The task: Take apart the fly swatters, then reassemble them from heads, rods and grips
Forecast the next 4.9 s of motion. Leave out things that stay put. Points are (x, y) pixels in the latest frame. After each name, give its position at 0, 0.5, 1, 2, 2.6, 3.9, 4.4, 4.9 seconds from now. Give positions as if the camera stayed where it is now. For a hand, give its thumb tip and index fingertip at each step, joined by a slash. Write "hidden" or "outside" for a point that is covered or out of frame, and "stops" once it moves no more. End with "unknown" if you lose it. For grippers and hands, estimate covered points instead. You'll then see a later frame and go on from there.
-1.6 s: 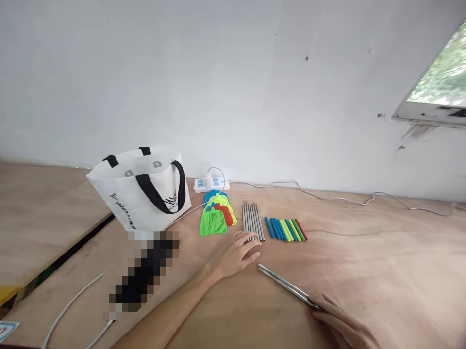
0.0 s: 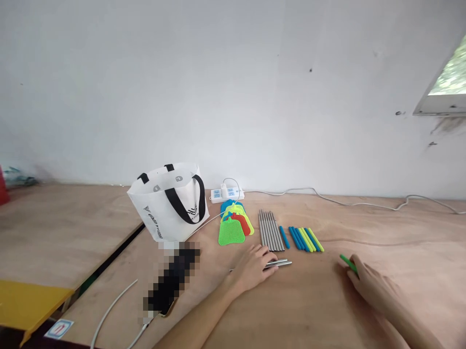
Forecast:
green fly swatter head: (232, 232) (232, 232) (234, 229) (239, 231) (244, 232) hidden (237, 246) (230, 273)
red fly swatter head: (243, 224) (243, 224) (243, 224) (249, 224) (255, 227) hidden (232, 253) (224, 274)
silver metal rod: (266, 264) (262, 276) stops
silver metal rod: (268, 267) (264, 281) stops
red grip: hidden (306, 262) (309, 264) (317, 270) stops
green grip: (350, 264) (304, 266) (307, 268) (314, 274) stops
left hand: (278, 267)/(276, 261) (264, 241)/(260, 241) (239, 233)/(225, 217) (242, 235)/(231, 217) (246, 238)/(240, 216) unknown
right hand: (346, 267)/(344, 266) (304, 265)/(310, 266) (276, 262)/(272, 263) (275, 268)/(271, 274) (269, 290)/(264, 286) (271, 281)/(268, 279) stops

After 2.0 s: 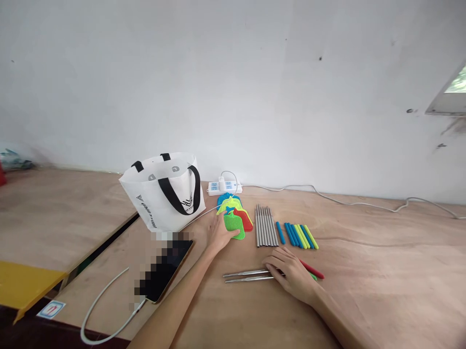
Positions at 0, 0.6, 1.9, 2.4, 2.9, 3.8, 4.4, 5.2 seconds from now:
green fly swatter head: (234, 226) (238, 228) hidden (228, 243) (218, 270) stops
red fly swatter head: (245, 220) (250, 223) hidden (226, 248) (216, 269) stops
yellow fly swatter head: (245, 212) (245, 212) (245, 212) (245, 212) (245, 212) (235, 219) (234, 217) (228, 217)
right hand: (268, 265)/(264, 270) (261, 286)/(256, 281) (263, 277)/(260, 275) (263, 276)/(260, 274) (263, 275)/(260, 273) (263, 274)/(260, 273) (263, 274)/(261, 273) (265, 271)/(261, 269)

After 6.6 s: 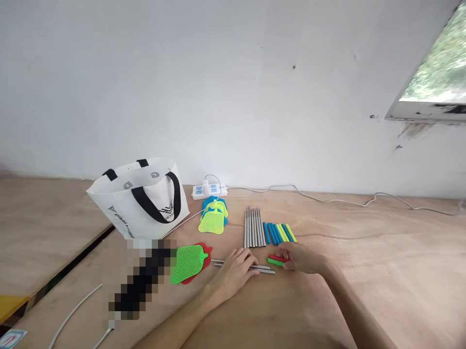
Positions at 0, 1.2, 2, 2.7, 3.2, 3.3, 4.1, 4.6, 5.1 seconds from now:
silver metal rod: (241, 264) (236, 252) (233, 254) (233, 257) (235, 265) stops
silver metal rod: (245, 269) (245, 269) (245, 269) (245, 269) (245, 269) (244, 271) (238, 257) (237, 260) (236, 263)
red grip: (279, 258) (266, 252) (265, 252) (259, 254) (261, 270) stops
green grip: (277, 263) (277, 257) (277, 257) (277, 257) (283, 244) (282, 243) (274, 251) (273, 252) (264, 261)
left hand: (259, 270)/(257, 267) (251, 254)/(255, 253) (249, 252)/(255, 249) (251, 255)/(257, 252) (264, 283)/(260, 272) (262, 276)/(259, 273) (251, 254)/(250, 256) (251, 256)/(251, 259) (255, 261)/(253, 262)
right hand: (286, 266)/(282, 260) (273, 251)/(267, 250) (271, 251)/(265, 248) (273, 260)/(274, 253) (280, 245)/(279, 245) (279, 244)/(277, 243) (274, 250)/(269, 250) (276, 252)/(268, 251) (263, 262)/(257, 262)

